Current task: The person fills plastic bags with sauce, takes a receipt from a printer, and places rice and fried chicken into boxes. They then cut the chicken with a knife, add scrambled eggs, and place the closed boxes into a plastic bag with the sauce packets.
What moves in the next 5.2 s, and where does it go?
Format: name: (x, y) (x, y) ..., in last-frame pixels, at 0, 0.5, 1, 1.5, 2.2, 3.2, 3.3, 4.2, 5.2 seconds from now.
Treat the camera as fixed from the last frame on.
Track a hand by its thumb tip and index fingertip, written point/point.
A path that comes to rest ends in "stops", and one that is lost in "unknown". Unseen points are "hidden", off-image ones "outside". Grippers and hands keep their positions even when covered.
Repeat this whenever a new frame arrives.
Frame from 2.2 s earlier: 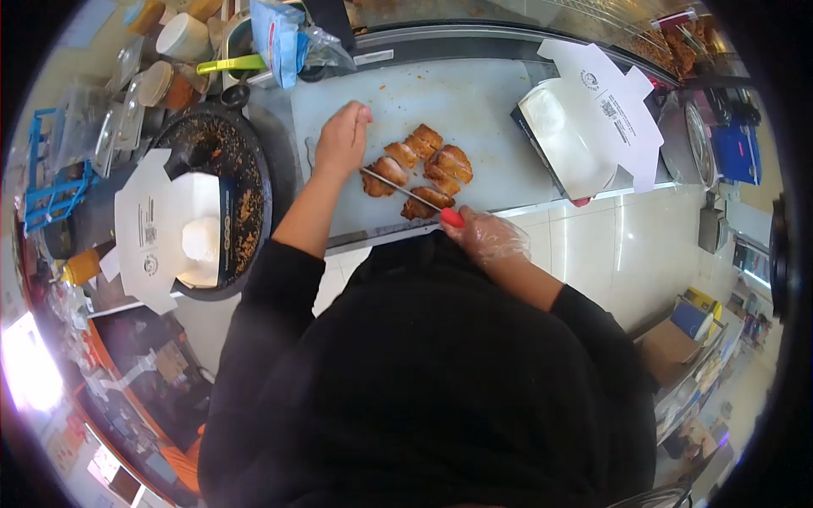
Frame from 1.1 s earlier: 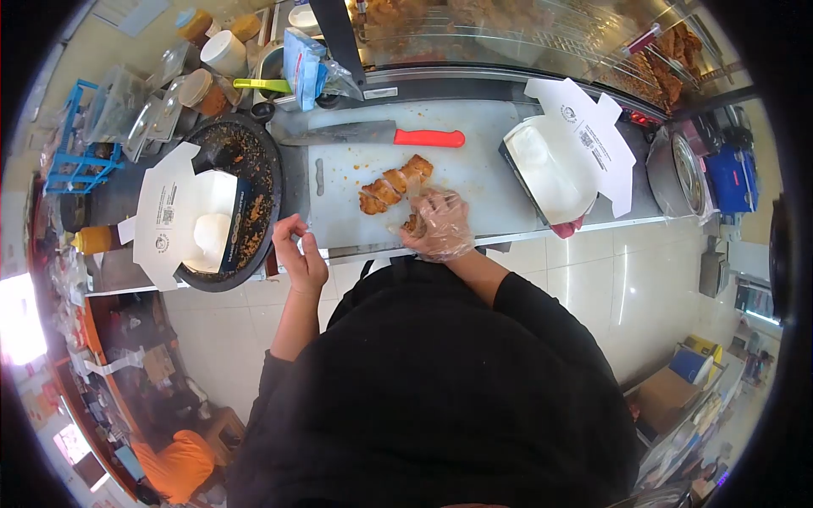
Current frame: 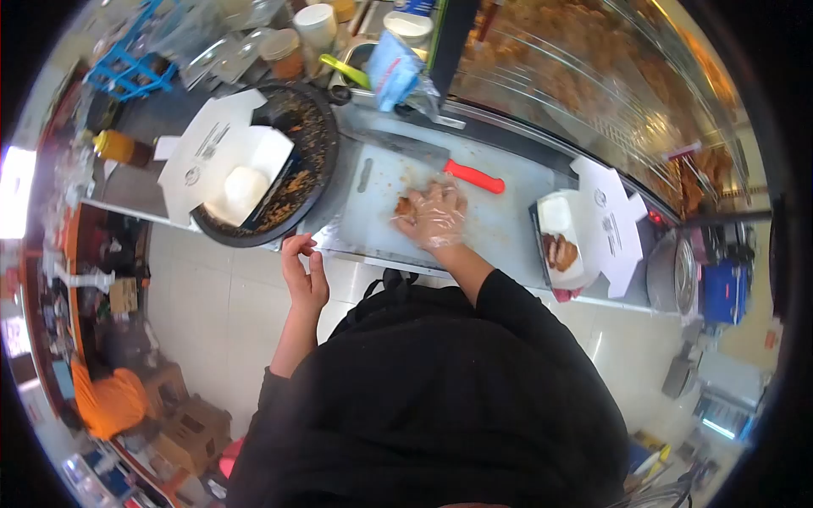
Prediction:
sliced fried chicken fillet: (409, 208) (278, 156) (258, 160) (258, 160) (257, 159) (243, 148) (236, 148) hidden (187, 328)
orange-lidded takeout box with rice: (575, 237) (575, 237) (575, 237) (575, 237) (575, 237) (575, 237) (575, 237) (575, 237) (560, 232)
orange-lidded takeout box with rice: (241, 171) (241, 171) (241, 171) (241, 171) (229, 166) (224, 159) (221, 162) (239, 247) (187, 341)
sliding glass door of food warmer: (572, 89) (572, 89) (572, 89) (572, 89) (635, 98) (701, 169) (699, 165) (696, 197) (696, 197)
left hand: (317, 250)/(308, 235) (245, 287)/(234, 277) (320, 222)/(263, 208) (354, 164)/(302, 116) (211, 192)/(198, 198) (200, 204)/(204, 202) (200, 208)/(204, 207) (245, 308)/(251, 307) (187, 386)/(190, 382)
right hand: (402, 219)/(414, 195) (263, 171)/(270, 160) (294, 189)/(307, 153) (574, 254)/(576, 242) (689, 205)/(695, 182) (704, 234)/(712, 227) (704, 223)/(714, 215) (566, 321)/(581, 308) (562, 286)/(572, 278)

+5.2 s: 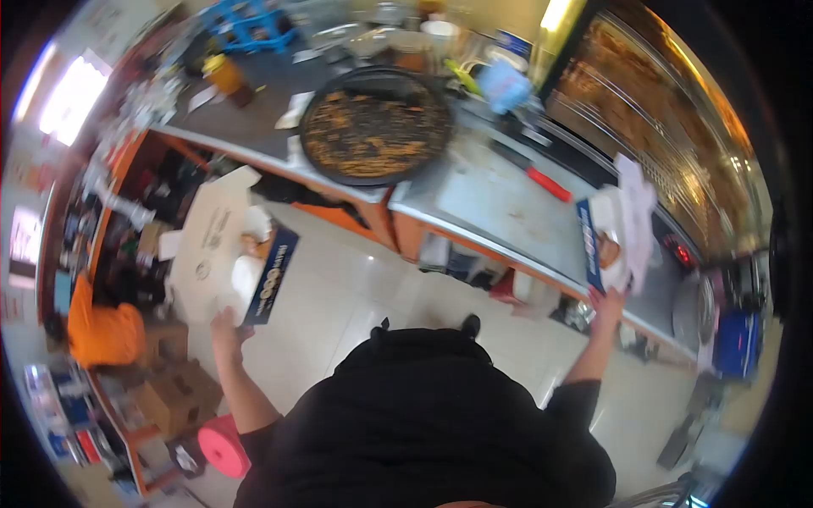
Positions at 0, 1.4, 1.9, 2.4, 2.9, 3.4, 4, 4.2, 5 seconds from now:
sliced fried chicken fillet: (607, 249) (211, 108) (213, 82) stops
sliced fried chicken fillet: (255, 246) (167, 153) (200, 107) (201, 99) stops
orange-lidded takeout box with rice: (612, 236) (207, 102) (212, 78) stops
orange-lidded takeout box with rice: (248, 260) (158, 164) (191, 111) (195, 105) stops
brown sauce packets: hidden hidden hidden hidden hidden hidden hidden outside (225, 15)
left hand: (226, 307)/(227, 310) (140, 187)/(146, 190) (174, 119)/(177, 124) (157, 123)/(155, 128) (168, 121)/(166, 111) (156, 129)/(154, 132) (169, 214)/(169, 215) (167, 209)/(169, 210) (166, 203)/(169, 205)
right hand: (610, 288)/(617, 285) (223, 101)/(226, 104) (226, 66)/(234, 72) (173, 75)/(180, 73) (174, 81)/(180, 80) (175, 14)/(182, 11) outside outside (194, 15)/(195, 15)

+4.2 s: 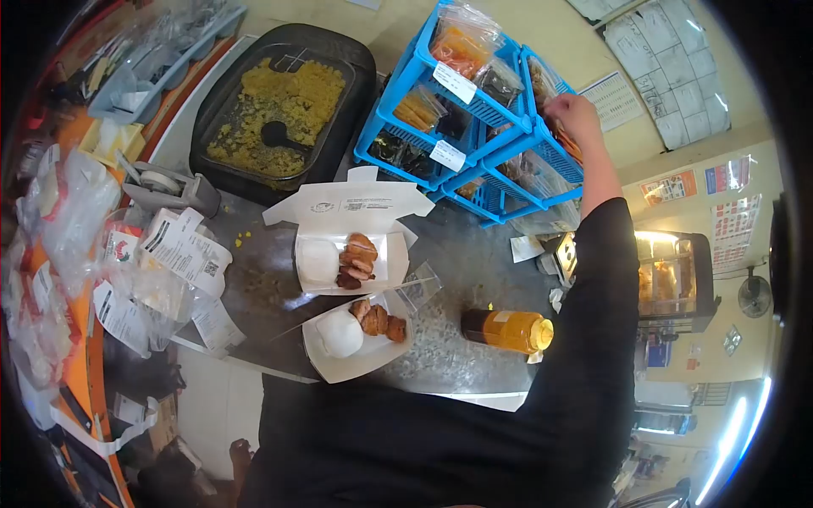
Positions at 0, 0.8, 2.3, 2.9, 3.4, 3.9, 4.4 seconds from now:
brown sauce packets: (554, 112) (489, 145) (342, 230) stops
small clear packet with green contents: hidden hidden hidden hidden hidden (625, 198) (324, 269)
left hand: (246, 438)/(245, 435) (240, 433)/(237, 428) (302, 462)/(299, 462) (287, 454)/(286, 451) (277, 449)/(275, 447) (199, 429)/(188, 422) (162, 374)/(147, 363)
right hand: (552, 110)/(553, 101) (502, 132)/(496, 124) (584, 193)/(586, 188) (591, 204)/(593, 198) (605, 211)/(605, 204) (643, 194)/(647, 187) (623, 198)/(620, 191)

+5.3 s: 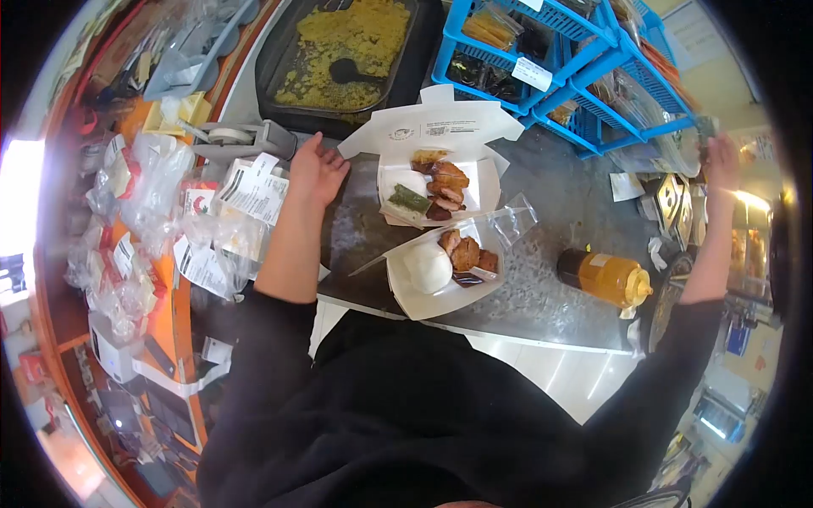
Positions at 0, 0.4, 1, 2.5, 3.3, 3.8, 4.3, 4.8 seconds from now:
black mesh food cover: (346, 53) (341, 47) outside outside outside outside outside outside
small black scoop: (343, 71) (343, 71) (343, 71) (343, 92) (405, 126) (468, 193) (326, 58) (341, 95)
left hand: (317, 134)/(326, 139) (327, 113)/(326, 120) (281, 42)/(287, 52) outside outside outside outside outside
right hand: (711, 138)/(710, 131) (525, 270)/(527, 220) (361, 122)/(353, 111) (351, 95)/(362, 93) (398, 135)/(469, 138) (500, 199)/(506, 199) (353, 64)/(359, 67) (363, 80)/(370, 81)

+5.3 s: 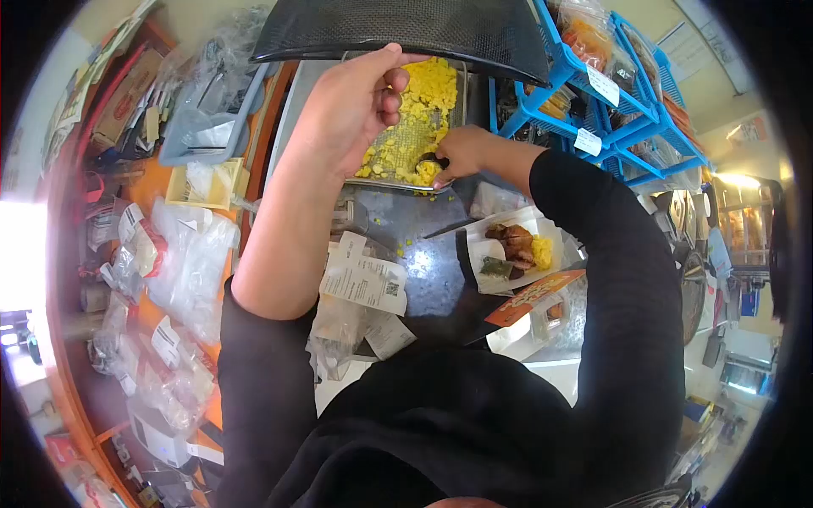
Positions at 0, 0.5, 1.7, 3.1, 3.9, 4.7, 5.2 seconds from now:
sliced fried chicken fillet: (554, 311) (554, 311) (554, 311) (558, 318) (562, 334) (548, 329) hidden
orange-lidded takeout box with rice: (528, 321) (528, 321) (528, 321) (552, 329) (575, 341) (556, 336) (578, 337)
small clear packet with green contents: hidden hidden hidden hidden (580, 319) (563, 316) hidden
black mesh food cover: (404, 32) (407, 19) (417, 73) (503, 191) stops
small black scoop: (429, 166) (433, 126) (584, 250) (402, 111) stops
left hand: (396, 49)/(423, 59) (397, 48)/(421, 60) (399, 111)/(420, 117) (522, 311)/(540, 287) (540, 336)/(537, 330) (530, 321)/(522, 319) (537, 329)/(535, 303)
right hand: (438, 184)/(453, 163) (437, 138)/(476, 139) (603, 321)/(597, 310) (544, 382)/(541, 353) (594, 344)/(593, 342) (578, 318)/(568, 309) (598, 344)/(612, 330)

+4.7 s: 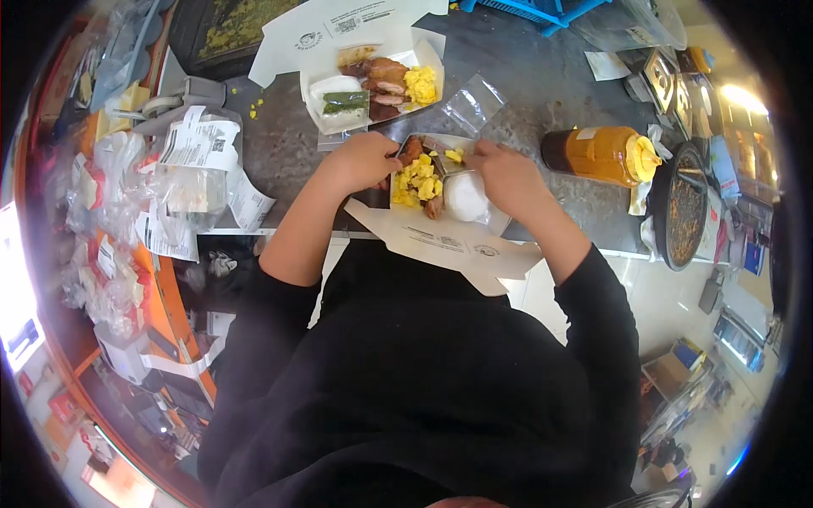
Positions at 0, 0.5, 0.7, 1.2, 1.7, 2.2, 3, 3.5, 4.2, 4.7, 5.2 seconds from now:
sliced fried chicken fillet: (385, 84) (385, 84) (385, 84) (385, 84) (385, 84) (385, 84) (385, 84) (368, 106) (372, 189) stops
orange-lidded takeout box with rice: (370, 80) (370, 80) (370, 80) (370, 80) (370, 80) (370, 80) (370, 80) (368, 111) (384, 200) (394, 199) (388, 195)
orange-lidded takeout box with rice: (442, 190) (465, 186) (460, 182) (459, 188) (463, 183) (464, 186) (465, 187) (509, 180) stops
brown sauce packets: (357, 58) (357, 58) (357, 58) (357, 58) (357, 58) (357, 58) (357, 58) (374, 129) (396, 219) stops
small clear packet with green contents: (344, 102) (344, 102) (344, 102) (344, 102) (344, 102) (344, 102) hidden hidden (406, 178) (361, 190) (357, 200)
left hand: (399, 168)/(394, 168) (392, 171)/(372, 130) (415, 184)/(396, 155) (413, 184)/(388, 158) (427, 163)/(412, 133) (455, 168)/(456, 145) (358, 104)/(325, 73) (326, 158)/(315, 163) (312, 225)/(303, 230) (316, 220)/(311, 221) (325, 205)/(318, 210)
right hand: (488, 172)/(473, 159) (527, 214)/(548, 195) (500, 202)/(518, 184) (506, 197)/(517, 185) (507, 183)/(515, 169) (486, 159)/(507, 131) (461, 234)/(464, 147) (353, 214)/(352, 155) (429, 145)/(435, 131) (455, 211)/(464, 218) (432, 204)/(446, 208)

